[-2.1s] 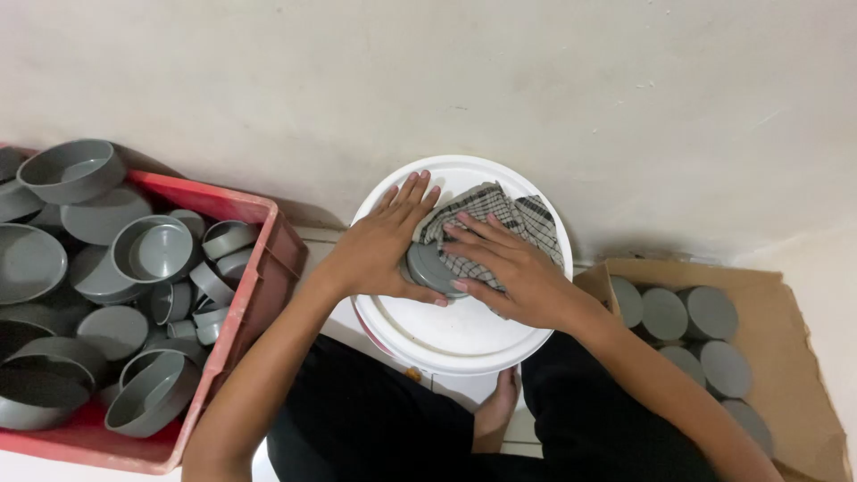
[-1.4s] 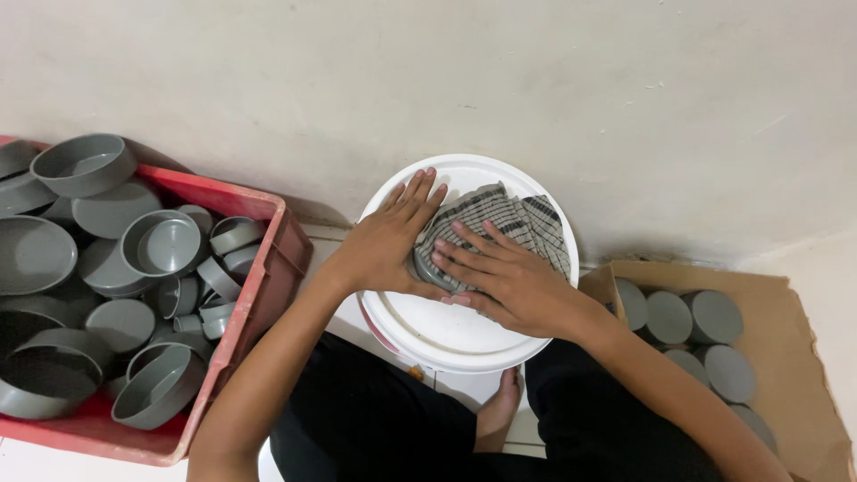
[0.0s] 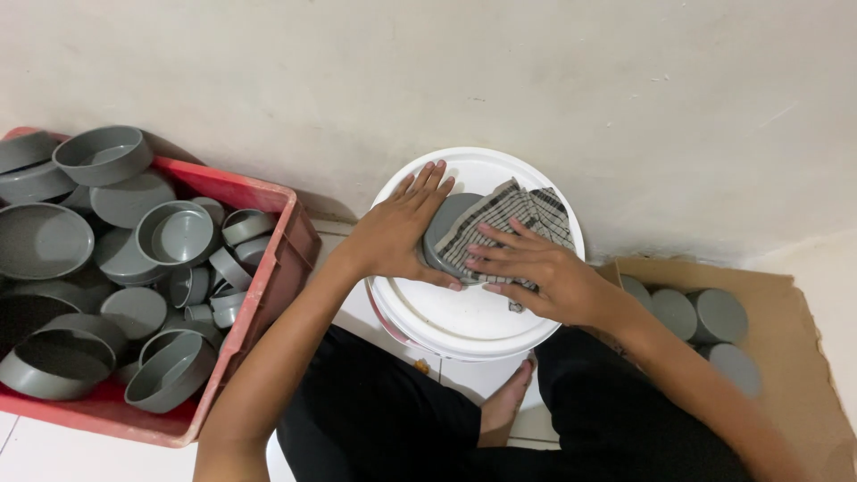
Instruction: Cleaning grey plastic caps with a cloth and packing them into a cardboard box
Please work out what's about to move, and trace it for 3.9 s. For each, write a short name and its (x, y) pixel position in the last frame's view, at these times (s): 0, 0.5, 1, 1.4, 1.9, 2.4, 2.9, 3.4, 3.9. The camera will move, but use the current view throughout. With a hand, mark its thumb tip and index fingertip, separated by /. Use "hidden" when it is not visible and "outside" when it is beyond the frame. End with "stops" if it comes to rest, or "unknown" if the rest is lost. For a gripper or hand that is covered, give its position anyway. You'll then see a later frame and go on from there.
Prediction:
checkered cloth: (509, 233) (504, 226) (504, 220) (511, 227) (508, 238) (496, 232) (505, 230) (511, 241) (499, 254)
right hand: (491, 290)/(470, 269) (459, 287)/(441, 241) (456, 283)/(447, 223) (486, 275)/(475, 235) (482, 303)/(467, 266) (468, 309)/(443, 249) (454, 297)/(446, 229) (501, 298)/(482, 239) (462, 334)/(437, 279)

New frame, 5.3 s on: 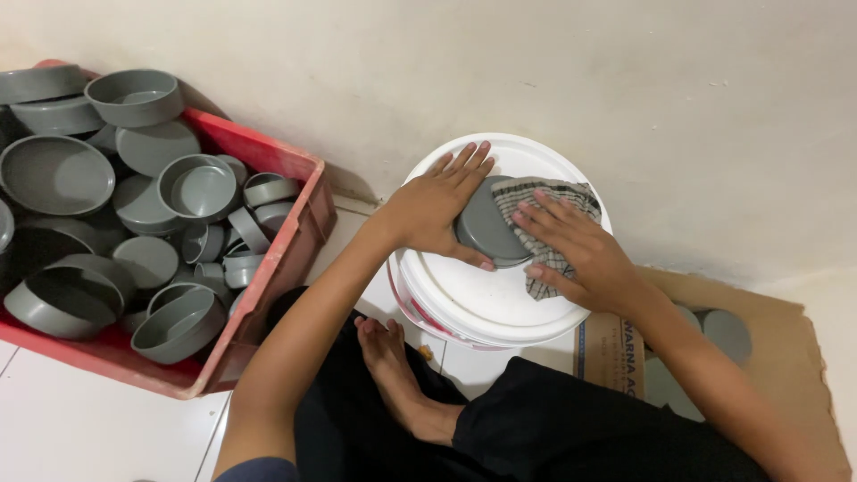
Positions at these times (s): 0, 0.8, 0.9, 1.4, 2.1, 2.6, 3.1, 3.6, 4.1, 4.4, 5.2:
checkered cloth: (546, 221) (550, 212) (542, 217) (547, 217) (541, 224) (541, 215) (552, 211) (558, 224) (569, 215) stops
grey plastic cap: (494, 221) (493, 223) (492, 214) (493, 222) (498, 212) (493, 216) (496, 223) (501, 222) (484, 227) (482, 222) (476, 227)
left hand: (490, 275)/(492, 164) (493, 274)/(497, 163) (485, 270)/(497, 163) (492, 274)/(497, 165) (486, 271)/(495, 165) (490, 274)/(495, 165) (496, 274)/(498, 166) (493, 276)/(485, 173) (470, 287)/(458, 163) (472, 278)/(455, 173) (464, 275)/(449, 176)
right hand: (527, 271)/(516, 220) (489, 279)/(485, 206) (487, 296)/(475, 229) (485, 294)/(483, 210) (493, 308)/(478, 239) (481, 299)/(473, 220) (492, 278)/(496, 199) (549, 231)/(541, 198) (516, 264)/(515, 198) (487, 283)/(532, 192) (477, 286)/(519, 204)

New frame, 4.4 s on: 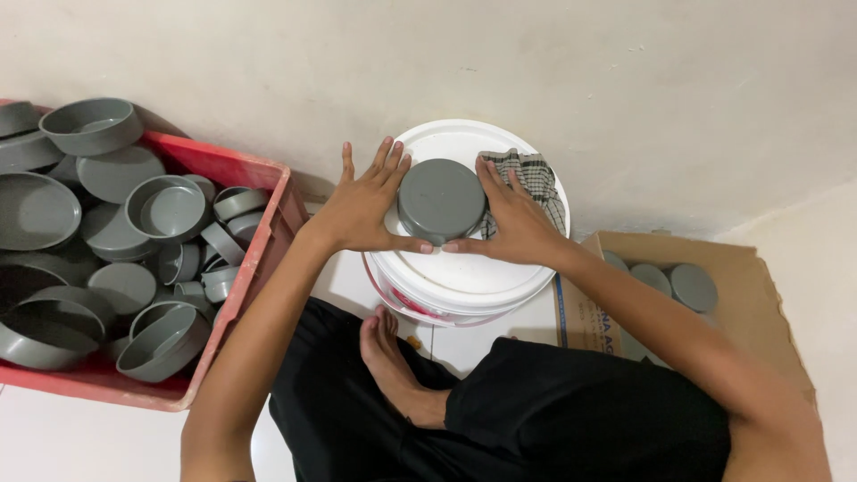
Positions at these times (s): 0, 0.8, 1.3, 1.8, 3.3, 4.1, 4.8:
checkered cloth: (526, 187) (526, 187) (526, 187) (525, 174) (497, 183) (506, 182) (512, 189)
left hand: (438, 253)/(411, 159) (430, 252)/(406, 162) (431, 252)/(406, 162) (440, 255)/(425, 140) (450, 250)/(443, 146) stops
right hand: (451, 255)/(483, 168) (442, 258)/(474, 181) (442, 257)/(472, 179) (503, 214)/(500, 183) (458, 238)/(436, 215) (481, 224)/(468, 201) (480, 214)/(470, 175)

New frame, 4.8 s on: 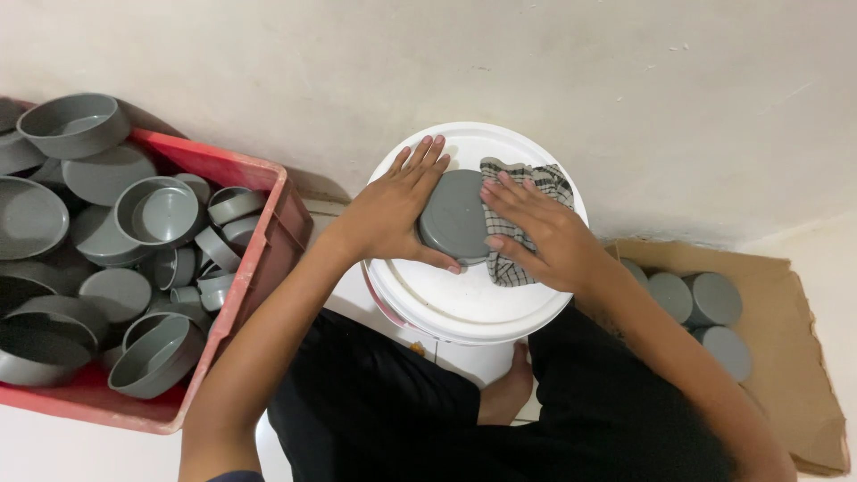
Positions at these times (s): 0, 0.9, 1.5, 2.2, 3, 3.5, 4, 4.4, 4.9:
checkered cloth: (526, 214) (514, 217) (519, 214) (529, 235) (532, 216) stops
grey plastic cap: (459, 216) (457, 213) (459, 215) (467, 218) (592, 191) outside (777, 319) (741, 343) (732, 349)
left hand: (459, 280)/(449, 162) (456, 279)/(449, 160) (455, 278)/(449, 161) (458, 281)/(447, 152) (532, 270)/(580, 106) (776, 330)/(856, 227) (728, 336)/(777, 278) (705, 358)/(741, 310) (710, 363)/(730, 309)
right hand: (489, 242)/(478, 196) (474, 274)/(450, 247) (473, 275)/(450, 243) (527, 225)/(507, 185) (581, 270)/(667, 137) (823, 353)/outside (752, 350)/(808, 323) (722, 369)/(765, 352) (708, 382)/(757, 367)

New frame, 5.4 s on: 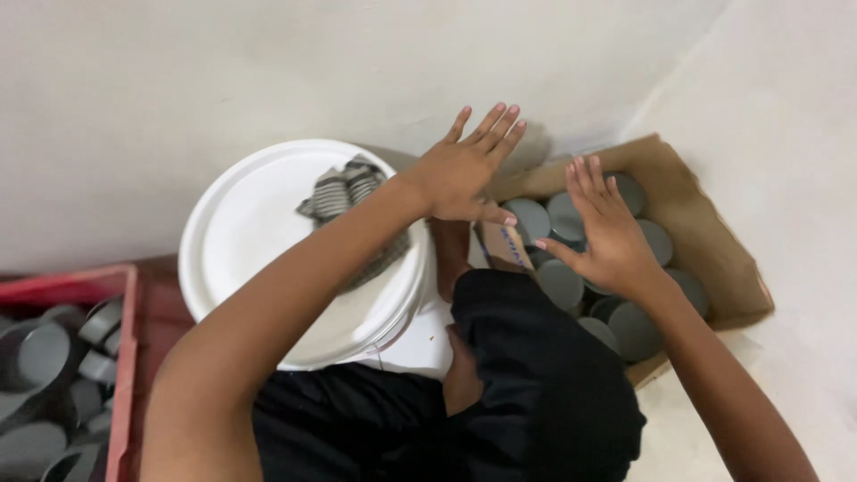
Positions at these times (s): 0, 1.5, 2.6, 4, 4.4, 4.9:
checkered cloth: (351, 214) (351, 214) (351, 214) (216, 191) (246, 166) (253, 166)
grey plastic cap: (43, 355) outside (132, 189) (244, 197) stops
left hand: (519, 229)/(522, 126) (30, 360)/outside (188, 276)/(41, 162) (258, 274)/(178, 130) (265, 268)/(185, 130) (262, 265)/(179, 126)
right hand: (537, 246)/(567, 170) (9, 376)/outside (148, 312)/(141, 159) (205, 279)/(231, 258) (229, 288)/(247, 213) (245, 281)/(251, 226)

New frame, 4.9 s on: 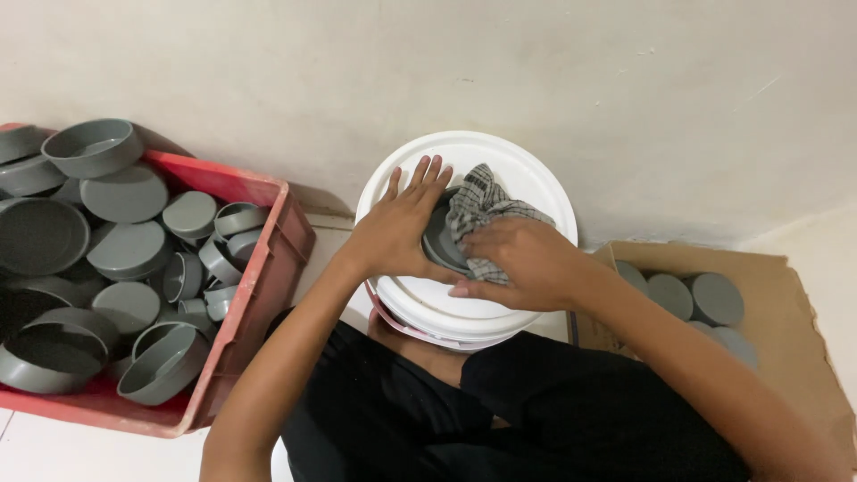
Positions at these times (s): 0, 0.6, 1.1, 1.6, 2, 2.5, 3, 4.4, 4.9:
right hand: (458, 293)/(464, 256) (449, 290)/(450, 265) (455, 294)/(452, 258) (451, 294)/(452, 243) (451, 290)/(456, 236) (452, 306)/(454, 261) (450, 313)/(452, 268) (445, 313)/(447, 256) (442, 299)/(447, 259)

